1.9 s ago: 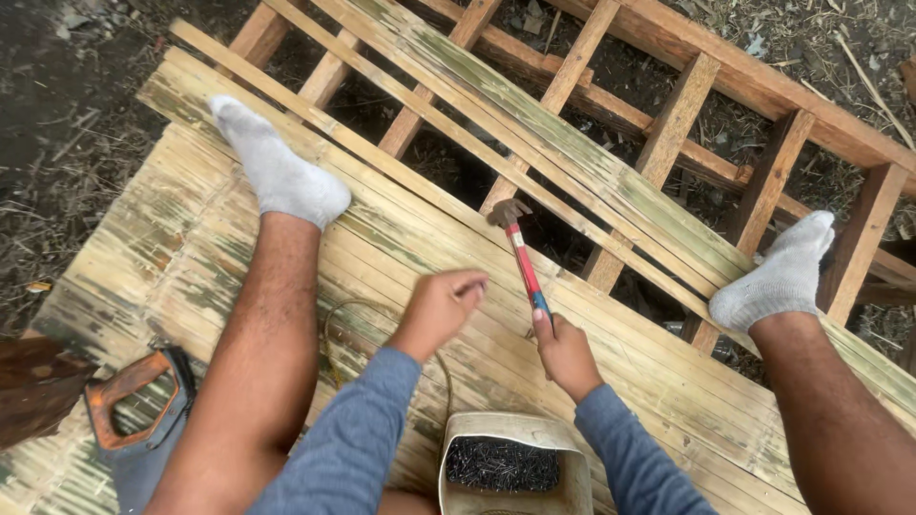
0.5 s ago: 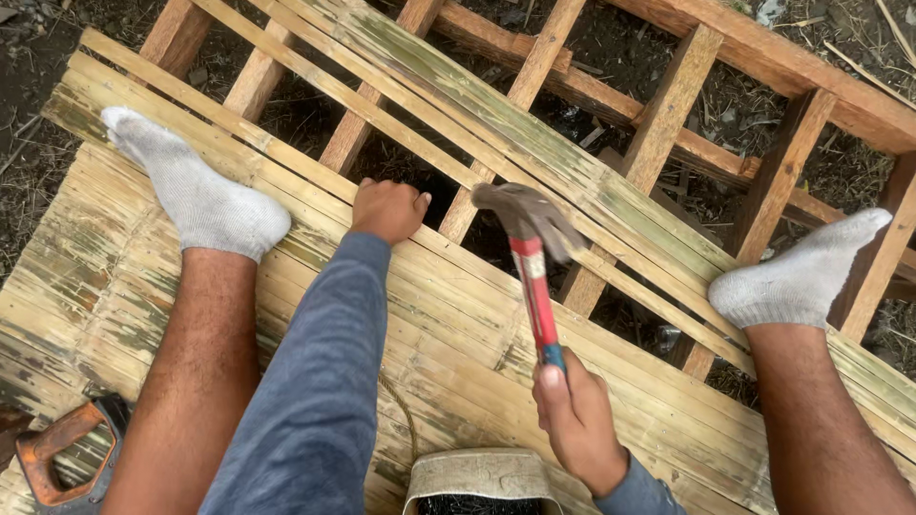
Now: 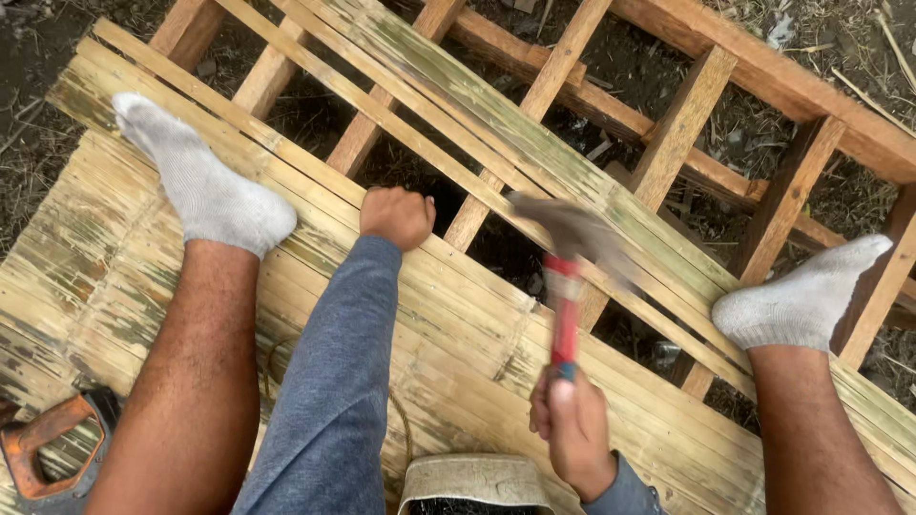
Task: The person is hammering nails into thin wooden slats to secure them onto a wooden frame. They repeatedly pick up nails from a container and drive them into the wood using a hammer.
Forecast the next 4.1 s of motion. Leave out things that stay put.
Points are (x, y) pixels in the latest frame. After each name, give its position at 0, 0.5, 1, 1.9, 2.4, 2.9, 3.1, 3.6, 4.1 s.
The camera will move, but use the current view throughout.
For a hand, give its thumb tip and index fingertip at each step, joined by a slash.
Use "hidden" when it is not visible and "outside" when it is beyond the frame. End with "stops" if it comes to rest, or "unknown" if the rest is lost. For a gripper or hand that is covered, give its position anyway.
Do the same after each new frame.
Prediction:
claw hammer with red and blue handle: (565, 298) (644, 322) (568, 333) (426, 391) (121, 271) (198, 329) (302, 307) (466, 324) (405, 320)
white plastic container of nails: (477, 496) (477, 496) outside outside stops
left hand: (431, 194)/(410, 219) (431, 219)/(413, 208) outside outside outside (232, 249)/(217, 210) (163, 178)/(154, 129) outside (390, 476)/(391, 470)
right hand: (563, 383)/(547, 387) (579, 403)/(554, 391) (538, 405)/(529, 401) (450, 472)/(485, 468) (194, 361)/(227, 365) (250, 413)/(285, 404) (352, 414)/(391, 412) (471, 424)/(504, 428) (411, 391)/(428, 403)

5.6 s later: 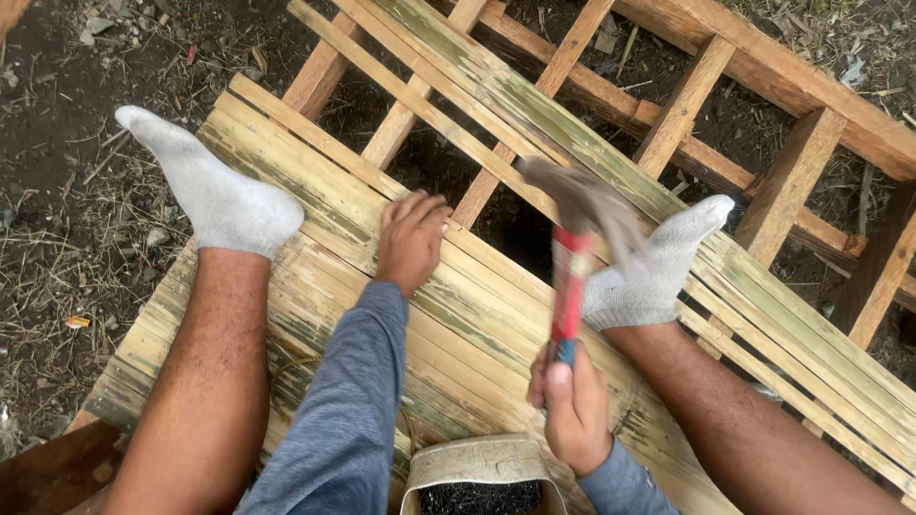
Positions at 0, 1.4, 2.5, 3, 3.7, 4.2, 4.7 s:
claw hammer with red and blue handle: (571, 279) (623, 380) (480, 292) (441, 227) (427, 194) (390, 192) (418, 191)
left hand: (442, 225)/(445, 214) (463, 385)/(473, 377) (476, 506)/(477, 498) (438, 413)/(450, 397) (360, 162)/(362, 156) (358, 159)/(360, 154) (348, 176)/(339, 131)
right hand: (556, 366)/(541, 371) (549, 381)/(541, 375) (503, 348)/(517, 360) (459, 291)/(461, 298) (426, 256)/(427, 267) (413, 236)/(421, 256) (418, 242)/(424, 255)

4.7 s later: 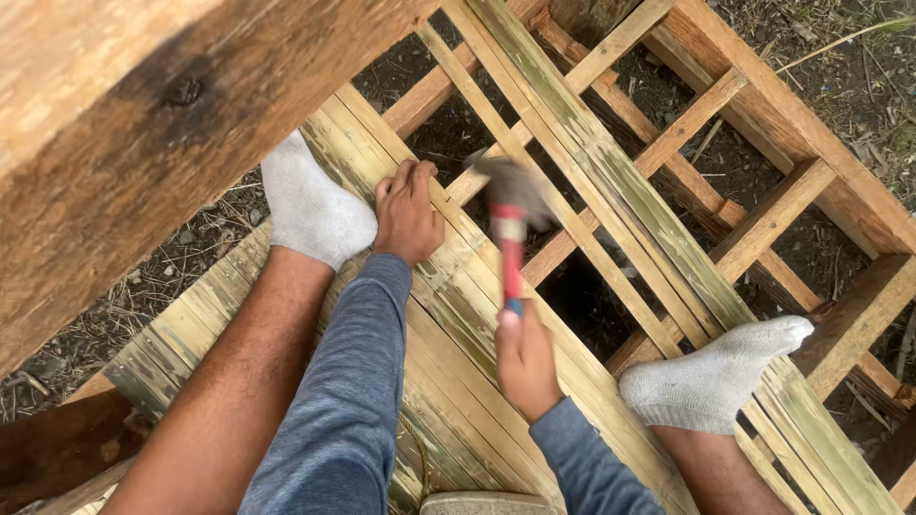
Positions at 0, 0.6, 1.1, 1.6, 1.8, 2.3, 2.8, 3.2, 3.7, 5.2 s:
claw hammer with red and blue handle: (511, 250) (497, 237) (509, 247) (528, 288) (642, 379) (548, 328) (523, 257) (452, 232) (468, 198) (543, 118)
left hand: (426, 212)/(428, 166) (419, 211)/(416, 164) (164, 154)/(296, 147) (67, 217)/(214, 175) (129, 304)/(239, 211) outside (397, 355)/(408, 329) (373, 118)/(363, 98) (353, 102)/(342, 88) (383, 235)/(357, 192)
right hand: (505, 306)/(501, 316) (503, 299)/(492, 312) (511, 343)/(497, 346) (514, 391)/(507, 396) (514, 408)/(516, 387) (511, 393)/(511, 377) (501, 345)/(505, 348) (472, 305)/(471, 325) (472, 216)/(473, 239) (467, 227)/(454, 221)

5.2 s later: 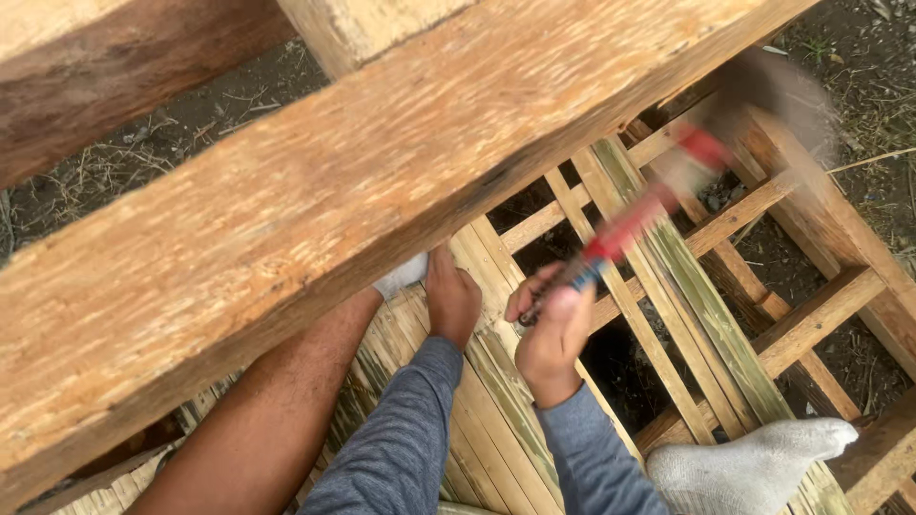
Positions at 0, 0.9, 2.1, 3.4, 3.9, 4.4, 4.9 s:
claw hammer with red and blue handle: (637, 217) (603, 454) outside outside outside outside outside
left hand: (453, 272)/(440, 230) outside outside outside outside outside outside
right hand: (553, 293)/(536, 282) outside outside outside outside outside outside

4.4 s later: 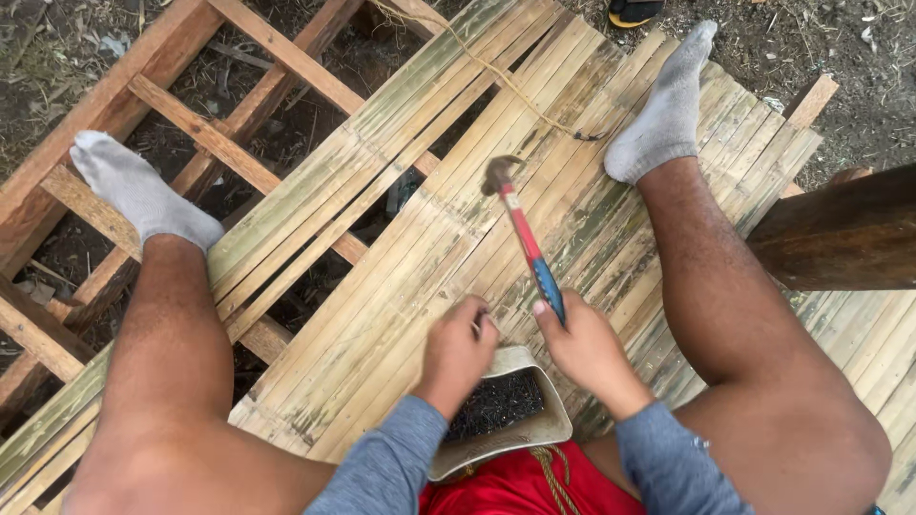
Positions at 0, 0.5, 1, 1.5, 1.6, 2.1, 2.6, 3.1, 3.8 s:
claw hammer with red and blue handle: (524, 235) (554, 38) (516, 247) (510, 237) (518, 225) (527, 171) (493, 113) (524, 130) (522, 101)
thin bamboo slat: (286, 360) (286, 360) (286, 360) (285, 361) (294, 351) (339, 301) (339, 293) (342, 291) (347, 296)
yellow rope: (465, 50) outside outside stops
left hand: (488, 323)/(487, 314) (513, 358)/(513, 349) (376, 227)/(371, 219) (370, 241)/(363, 241) (378, 224)/(372, 221) (469, 98)/(467, 92) (471, 97)/(468, 93) (460, 125)/(445, 114) (459, 131)/(453, 154)
right hand: (539, 308)/(552, 319) (565, 97)/(575, 99) (541, 301)/(547, 314) (530, 293)/(530, 302) (531, 278)/(538, 285) (536, 220)/(530, 240) (511, 166)/(520, 189) (534, 180)/(545, 205) (531, 177)/(533, 197)

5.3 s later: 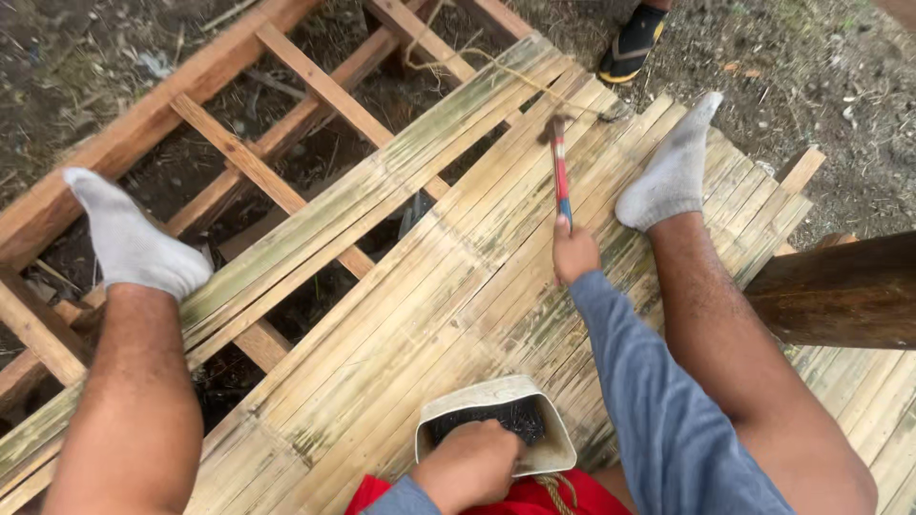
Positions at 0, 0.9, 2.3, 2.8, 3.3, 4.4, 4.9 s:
claw hammer with red and blue handle: (560, 172) (476, 282) (512, 221) (621, 281) (506, 228) (423, 296) (450, 310)
left hand: (500, 445)/(500, 447) (465, 453)/(483, 448) (452, 190)/(450, 185) (442, 201)/(441, 179) (443, 229)/(445, 208) (440, 499)/(453, 487) (373, 283)/(371, 277)
right hand: (560, 214)/(558, 240) (501, 324)/(513, 341) (524, 282)/(525, 292) (533, 285)/(526, 285) (515, 282)/(519, 288) (456, 344)/(476, 348) (481, 351)/(496, 358)

